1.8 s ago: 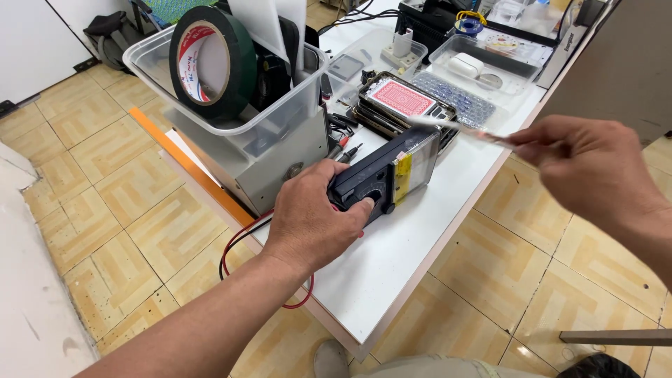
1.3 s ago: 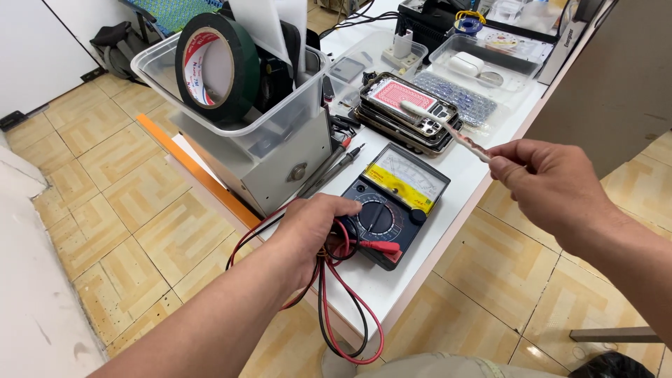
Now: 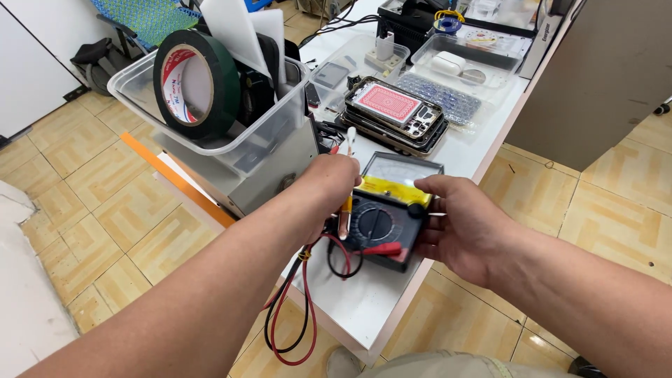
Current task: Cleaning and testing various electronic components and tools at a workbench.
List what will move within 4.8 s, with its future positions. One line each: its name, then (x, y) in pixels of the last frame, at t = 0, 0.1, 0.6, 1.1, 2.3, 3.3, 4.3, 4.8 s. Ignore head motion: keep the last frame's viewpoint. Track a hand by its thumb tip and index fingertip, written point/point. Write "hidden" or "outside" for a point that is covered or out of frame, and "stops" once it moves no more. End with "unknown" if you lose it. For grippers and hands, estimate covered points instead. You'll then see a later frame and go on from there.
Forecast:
black and yellow analog multimeter: (388, 210) (405, 202) (424, 166) (413, 155) (409, 156) (412, 155) (416, 159) (438, 152)
white toothbrush with orange band: (348, 183) (359, 184) (349, 179) (338, 193) (333, 182) (347, 181) (377, 159) (360, 166)
left hand: (358, 172)/(358, 185) (370, 170)/(368, 186) (341, 177)/(344, 202) (335, 190)/(326, 208) (329, 181)/(324, 204) (342, 178)/(331, 199) (372, 161)/(358, 181) (360, 165)/(346, 190)
right hand: (421, 185)/(409, 204) (430, 165)/(399, 191) (461, 130)/(419, 144) (444, 116)/(405, 134) (434, 115)/(409, 138) (438, 116)/(409, 136) (446, 119)/(411, 139) (472, 113)/(434, 128)

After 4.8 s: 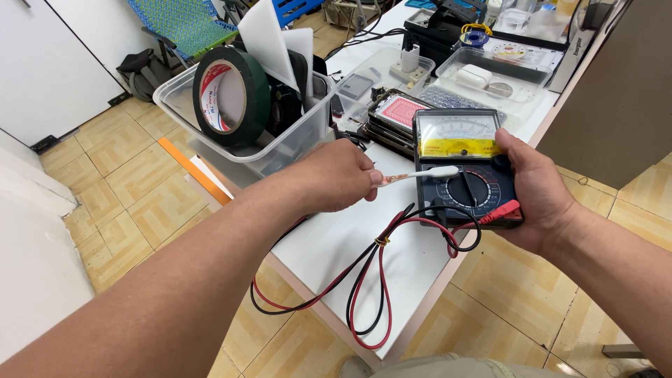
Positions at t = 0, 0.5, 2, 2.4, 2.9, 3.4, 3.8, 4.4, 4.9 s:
black and yellow analog multimeter: (464, 167) (459, 171) (451, 184) (447, 186) (445, 173) (459, 165) (463, 166) stops
white toothbrush with orange band: (385, 180) (386, 181) (433, 148) (428, 143) (437, 148) (440, 179) (440, 168) (429, 153) (436, 170)
left hand: (386, 178)/(371, 202) (384, 179)/(371, 199) (423, 141)/(395, 128) (422, 142)/(396, 122) (437, 145)/(395, 124) (434, 179)/(387, 164) (436, 174)/(390, 166) (425, 155)/(385, 143) (431, 171)/(397, 161)
right hand: (500, 129)/(461, 143) (492, 133)/(453, 148) (465, 132)/(435, 164) (461, 135)/(434, 180) (496, 125)/(436, 161) (520, 119)/(442, 145) (527, 121)/(448, 148) (521, 121)/(449, 153) (526, 121)/(451, 147)

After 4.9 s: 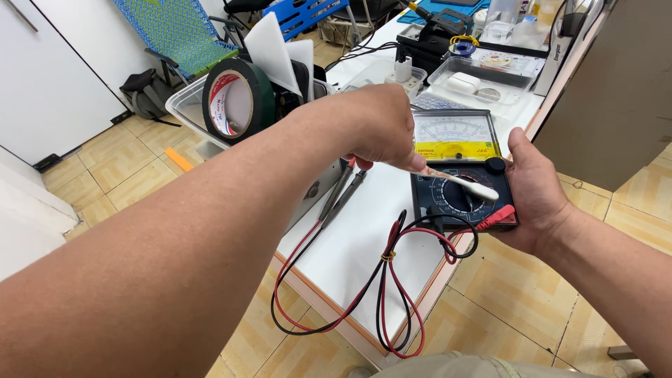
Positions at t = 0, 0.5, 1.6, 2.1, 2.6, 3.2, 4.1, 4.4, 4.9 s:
black and yellow analog multimeter: (461, 169) (458, 168) (450, 158) (437, 151) (443, 147) (436, 148) (478, 136) (478, 144) (472, 149)
white toothbrush with orange band: (432, 172) (429, 178) (372, 185) (354, 185) (354, 199) (411, 206) (389, 232) (412, 206) (389, 164)
left hand: (427, 173)/(395, 164) (422, 178)/(391, 172) (366, 187)/(341, 199) (350, 187)/(329, 197) (345, 204)/(326, 215) (404, 215)/(366, 189) (368, 241)/(377, 235) (395, 203)/(380, 211) (376, 163)/(370, 183)
right hand: (515, 125)/(447, 151) (511, 126)/(443, 153) (495, 117)/(444, 126) (474, 111)/(428, 124) (482, 115)/(441, 125) (479, 105)/(442, 118) (534, 113)/(501, 124) (531, 121)/(497, 134) (519, 121)/(490, 137)

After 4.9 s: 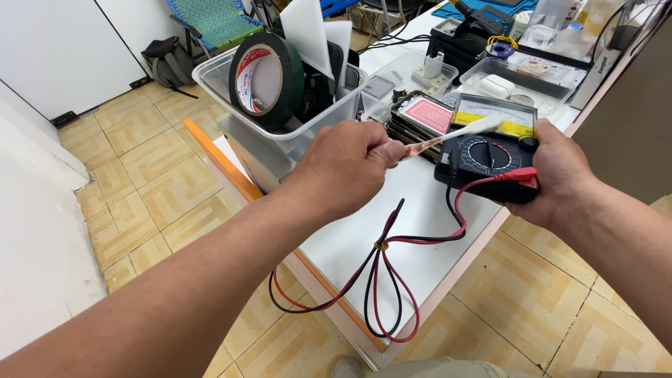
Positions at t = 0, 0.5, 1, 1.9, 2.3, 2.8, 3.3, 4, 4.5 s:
black and yellow analog multimeter: (490, 145) (501, 137) (497, 139) (454, 168) (457, 170) (519, 193) (560, 225) (576, 228) (575, 223)
white toothbrush with orange band: (415, 149) (395, 161) (408, 158) (469, 133) (479, 169) (597, 201) outside (634, 281) (641, 276)
left hand: (402, 147)/(391, 166) (380, 157)/(385, 185) (398, 154)/(383, 178) (461, 133)/(462, 163) (424, 128)/(407, 128) (489, 135)/(559, 170) (529, 164)/(603, 206) (539, 161)/(616, 212) (542, 159)/(631, 215)
right hand: (543, 121)/(509, 135) (552, 112)/(507, 115) (544, 104)/(494, 116) (468, 123)/(446, 138) (501, 132)/(481, 150) (617, 167)/(590, 184) outside (620, 264)/(662, 313) (627, 263)/(656, 304)

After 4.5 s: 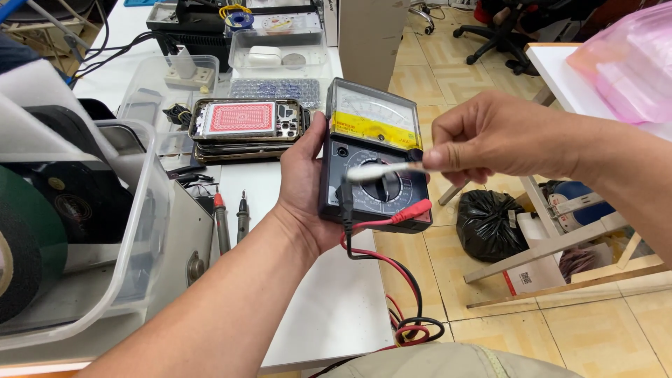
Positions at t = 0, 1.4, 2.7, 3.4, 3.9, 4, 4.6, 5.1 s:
black and yellow analog multimeter: (373, 153) (356, 174) (306, 208) (304, 223) stops
white toothbrush with orange band: (428, 165) (413, 124) (372, 170) (348, 159) (355, 159) (345, 175) (352, 200) (363, 193)
black test probe with lead: (243, 225) (243, 225) hidden (228, 201) (247, 217) (248, 218) (267, 229) (275, 229)
left hand: (318, 108)/(399, 121) (319, 125)/(376, 145) (268, 202)/(271, 198) (240, 199)/(239, 207) (256, 216)/(263, 222) (256, 222)/(261, 226) (268, 232)/(281, 232) (269, 223)/(287, 228)
right hand: (417, 161)/(445, 179) (399, 121)/(443, 140) (367, 150)/(357, 176) (354, 164)/(347, 173) (359, 162)/(357, 168) (351, 182)/(351, 187) (364, 203)/(363, 211) (370, 198)/(368, 203)

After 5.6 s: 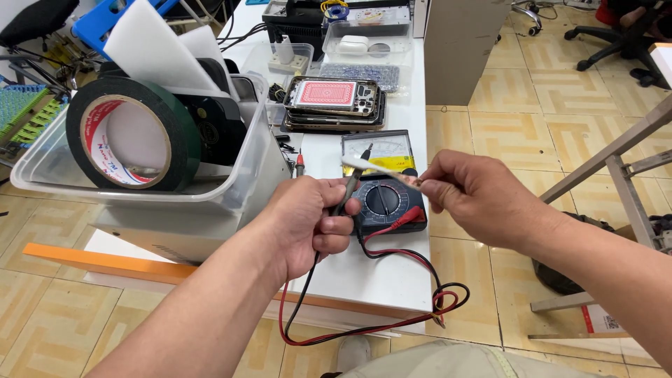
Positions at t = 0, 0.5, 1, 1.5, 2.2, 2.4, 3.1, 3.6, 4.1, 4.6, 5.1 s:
white toothbrush with orange band: (415, 183) (441, 159) (451, 147) (433, 169) (445, 187) (446, 190) (443, 197) (448, 205) (454, 209) stops
black test probe with lead: (346, 194) (331, 192) (310, 200) (344, 184) (351, 182) (352, 187) (354, 196) (355, 201) (361, 206) stops
red test probe with lead: (299, 169) (299, 169) (293, 190) (341, 163) (406, 191) (410, 203) (404, 213) (405, 214) (409, 215) (408, 214) (411, 219)
left hand: (342, 190)/(350, 192) (323, 207)/(330, 209) (318, 233)/(291, 219) (347, 200)/(333, 206) (357, 187)/(353, 195) (357, 197)/(350, 194) (358, 206)/(355, 205) (357, 214)/(352, 210) (363, 220)/(361, 221) stops
right hand: (421, 185)/(426, 194) (447, 162)/(454, 172) (433, 161)/(438, 173) (410, 169)/(385, 168) (415, 185)/(392, 194) (412, 196)/(413, 220) (407, 205)/(410, 233) (412, 211)/(419, 238) (415, 213)/(424, 241) (415, 211)/(424, 242) (422, 217)/(426, 239)

